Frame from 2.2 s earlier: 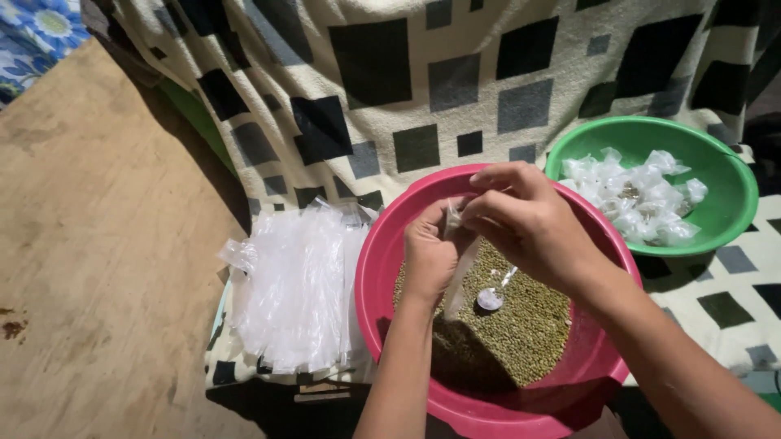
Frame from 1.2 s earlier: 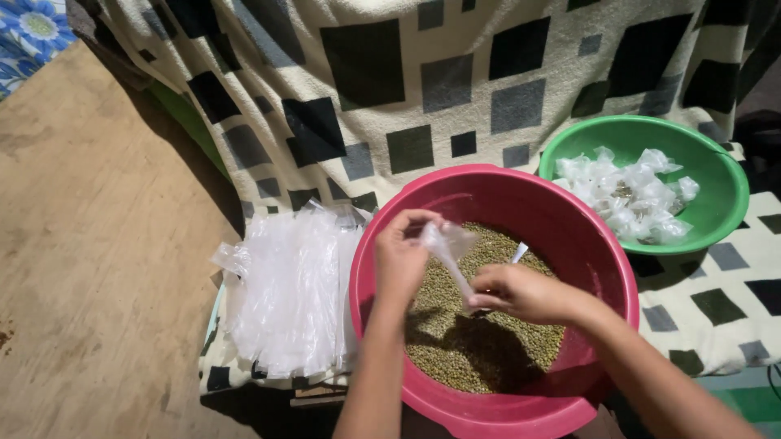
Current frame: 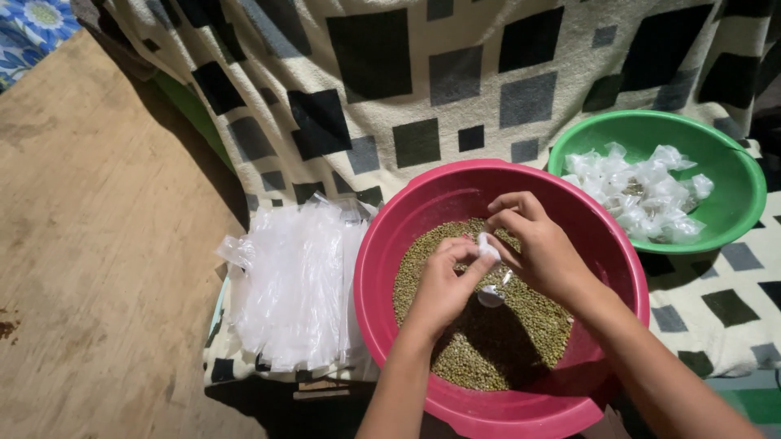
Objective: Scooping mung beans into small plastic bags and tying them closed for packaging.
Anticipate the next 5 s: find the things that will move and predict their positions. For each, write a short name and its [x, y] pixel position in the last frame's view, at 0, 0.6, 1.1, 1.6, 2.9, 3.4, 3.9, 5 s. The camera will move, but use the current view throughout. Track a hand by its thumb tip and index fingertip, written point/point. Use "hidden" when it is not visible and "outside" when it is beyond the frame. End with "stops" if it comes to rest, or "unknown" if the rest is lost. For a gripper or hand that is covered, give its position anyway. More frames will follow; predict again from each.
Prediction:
metal spoon: [495, 290] [495, 290] [495, 290] [497, 291] [548, 251] [559, 248] [530, 250] [628, 136]
small clear plastic bag: [491, 254] [651, 146] hidden hidden hidden hidden hidden hidden
small clear plastic bag: hidden hidden hidden [343, 224] [416, 242] [422, 247] [435, 245] [511, 244]
left hand: [493, 258]/[489, 262] [321, 297]/[320, 276] [290, 322]/[292, 316] [399, 228]/[392, 225] [471, 264]/[479, 251] [484, 264]/[490, 245] [502, 267]/[507, 257] [505, 207]/[502, 197]
right hand: [488, 239]/[491, 232] [670, 133]/[681, 136] [535, 242]/[525, 240] [536, 281]/[522, 265] [587, 231]/[572, 237] [591, 226]/[577, 237] [536, 221]/[540, 226] [667, 67]/[658, 102]

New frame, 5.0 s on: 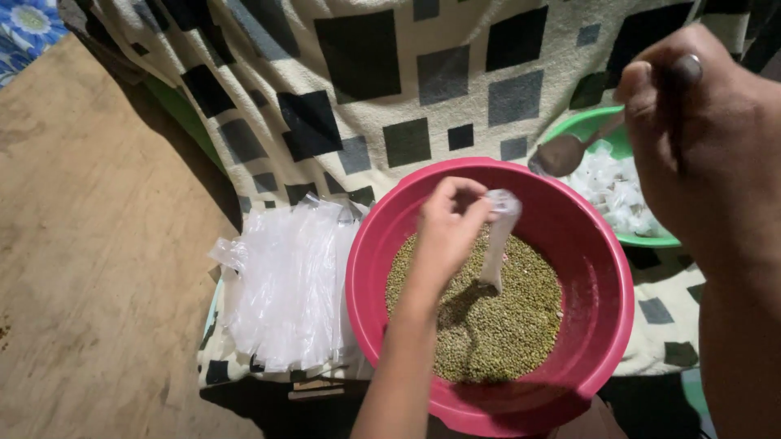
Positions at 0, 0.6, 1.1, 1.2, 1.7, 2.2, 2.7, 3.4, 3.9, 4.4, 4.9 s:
metal spoon: [598, 132] [493, 295] [574, 206] [579, 190] [494, 208] [551, 204] [492, 314] stops
small clear plastic bag: [497, 240] [417, 230] [465, 236] [475, 239] [483, 218] [450, 225] [473, 255] [493, 213] [469, 239] [449, 213] [463, 236]
left hand: [491, 204]/[488, 194] [413, 208]/[423, 192] [466, 214]/[472, 203] [474, 216]/[483, 204] [488, 211]/[484, 205] [426, 181]/[427, 168] [473, 208]/[468, 189] [447, 260]/[440, 250] [456, 235]/[455, 227] [448, 223]/[440, 211] [484, 255]/[477, 259]
right hand: [639, 64]/[632, 99] [498, 266]/[500, 271] [627, 159]/[612, 172] [627, 135]/[615, 162] [480, 173]/[504, 180] [567, 162]/[567, 157] [471, 273]/[468, 242] [524, 196]/[527, 186] [473, 263]/[468, 255] [455, 239]/[470, 220] [472, 234]/[471, 224]

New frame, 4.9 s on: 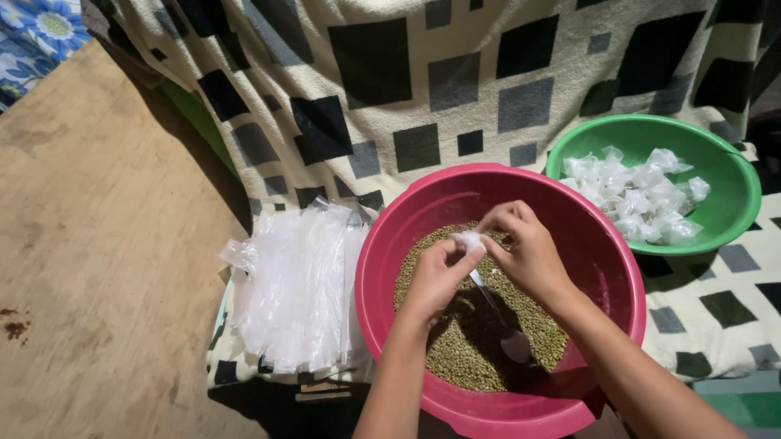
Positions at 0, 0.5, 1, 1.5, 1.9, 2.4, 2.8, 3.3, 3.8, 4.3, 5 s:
metal spoon: [502, 320] [502, 320] [502, 320] [519, 316] [523, 252] [515, 288] [544, 252] [519, 253] [496, 265] hidden hidden
small clear plastic bag: [470, 243] [463, 240] [615, 173] hidden hidden hidden hidden hidden hidden hidden hidden
small clear plastic bag: hidden hidden hidden [333, 253] [398, 250] [410, 254] [412, 259] [413, 260] [416, 276] [467, 255] [492, 218]
left hand: [492, 262]/[484, 265] [473, 240]/[467, 244] [307, 327]/[304, 306] [357, 276]/[347, 264] [446, 262]/[446, 254] [475, 271]/[471, 262] [471, 276]/[477, 266] [481, 276]/[486, 268] [491, 275]/[484, 264] [464, 224]/[454, 213] [454, 282]/[451, 269]
right hand: [480, 240]/[478, 230] [479, 245]/[477, 236] [601, 173]/[603, 144] [488, 303]/[477, 271] [522, 229]/[532, 242] [522, 255]/[521, 272] [554, 234]/[545, 256] [517, 242]/[518, 247] [496, 244]/[498, 238] [525, 173]/[508, 179] [536, 205]/[520, 185]

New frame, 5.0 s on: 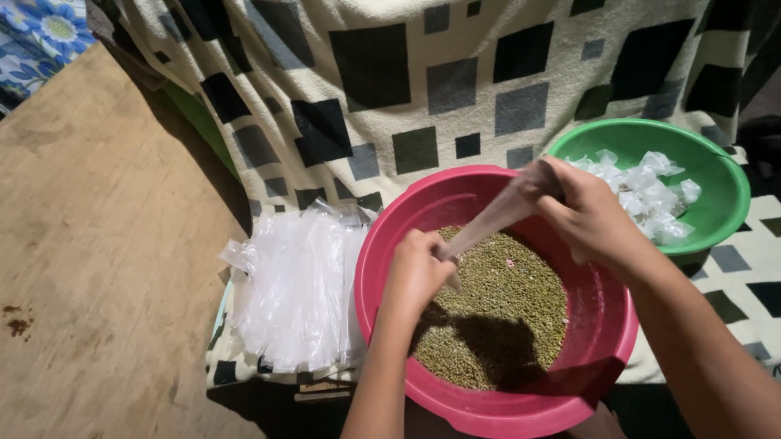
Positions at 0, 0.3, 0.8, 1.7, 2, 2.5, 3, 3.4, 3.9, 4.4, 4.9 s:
metal spoon: hidden hidden hidden hidden hidden hidden [513, 213] [518, 220] [531, 214] [523, 255] [502, 288]
small clear plastic bag: [491, 219] [456, 242] [466, 234] [465, 233] [464, 239] [528, 183] hidden hidden hidden hidden hidden
small clear plastic bag: hidden hidden hidden hidden hidden hidden hidden [388, 258] [420, 268] stops
small clear plastic bag: hidden hidden hidden hidden hidden hidden hidden [386, 235] [434, 227] [425, 230] [425, 230]
small clear plastic bag: hidden hidden hidden hidden hidden hidden hidden [390, 248] [409, 240] [406, 249] [406, 249]
left hand: [453, 283]/[450, 270] [434, 221]/[428, 219] [451, 242]/[452, 226] [469, 235]/[469, 230] [463, 232]/[449, 213] [393, 237]/[395, 229] [330, 304]/[318, 304] [389, 260]/[372, 239] [468, 284]/[473, 258] [460, 254]/[465, 250] [461, 249]/[461, 247]
right hand: [533, 207]/[518, 188] [502, 255]/[495, 250] [470, 240]/[478, 204] [477, 242]/[480, 232] [478, 240]/[475, 225] [533, 186]/[538, 174] [500, 226]/[501, 206] [504, 231]/[502, 212] [519, 218]/[512, 204] [523, 214]/[516, 233] [495, 263]/[507, 282]

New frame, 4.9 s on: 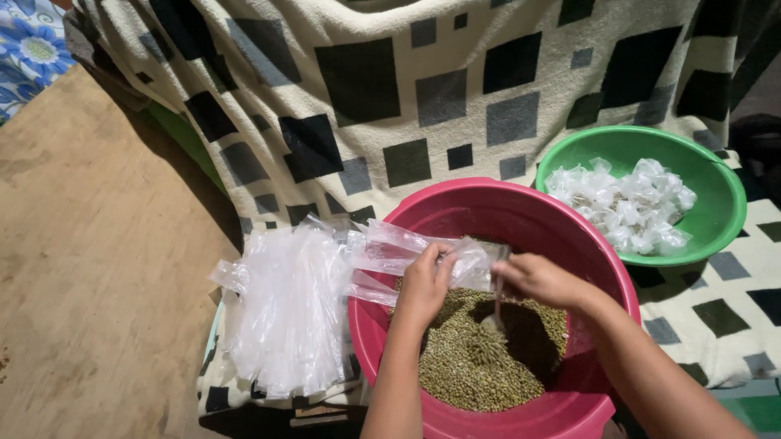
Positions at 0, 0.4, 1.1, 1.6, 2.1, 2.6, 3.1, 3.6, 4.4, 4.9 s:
metal spoon: [498, 300] [539, 243] [523, 242] [529, 231] [510, 220] [487, 206] [500, 202] [510, 187] [502, 230] [499, 251]
small clear plastic bag: [412, 283] [431, 284] [445, 285] [454, 281] [453, 274] [469, 262] [472, 257] [478, 240] [466, 265] [464, 251]
left hand: [455, 262]/[455, 259] [452, 264]/[454, 271] [461, 267]/[465, 280] [462, 264]/[470, 273] [457, 253]/[468, 260] [492, 297]/[489, 279] [492, 295]/[490, 289] [483, 296]/[482, 285] [460, 255]/[456, 255] [459, 261]/[447, 247]
right hand: [490, 274]/[504, 292] [574, 196]/[545, 220] [547, 209]/[524, 232] [582, 222]/[538, 227] [463, 259]/[463, 240] [470, 222]/[469, 217] [467, 215]/[470, 213] [495, 198]/[479, 175] [477, 290]/[477, 284] [470, 256]/[476, 225]

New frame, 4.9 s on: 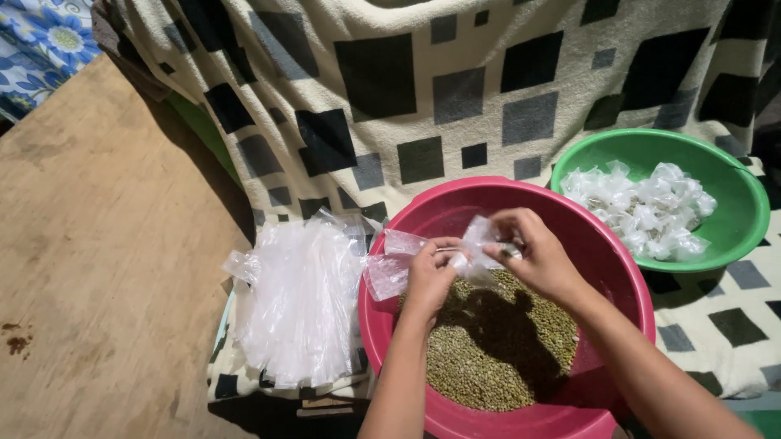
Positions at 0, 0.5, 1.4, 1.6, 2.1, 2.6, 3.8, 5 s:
metal spoon: [511, 251] [490, 264] [505, 255] [502, 259] hidden hidden [538, 258] [526, 199]
small clear plastic bag: [476, 250] [473, 247] [475, 254] [479, 254] [533, 202] hidden hidden hidden
small clear plastic bag: [409, 244] [409, 244] [409, 244] [409, 244] [420, 246] [493, 232] [417, 327] [444, 314]
left hand: [470, 260]/[459, 245] [471, 253]/[470, 249] [469, 256]/[476, 260] [474, 256]/[473, 258] [474, 265]/[476, 246] [465, 236]/[471, 237] [447, 263]/[452, 259] [484, 284]/[485, 261]
right hand: [482, 255]/[489, 224] [477, 279]/[482, 263] [489, 259]/[490, 248] [480, 266]/[487, 257] [540, 192]/[544, 187] [647, 149]/[620, 151] [561, 216]/[546, 238] [583, 185]/[549, 197]

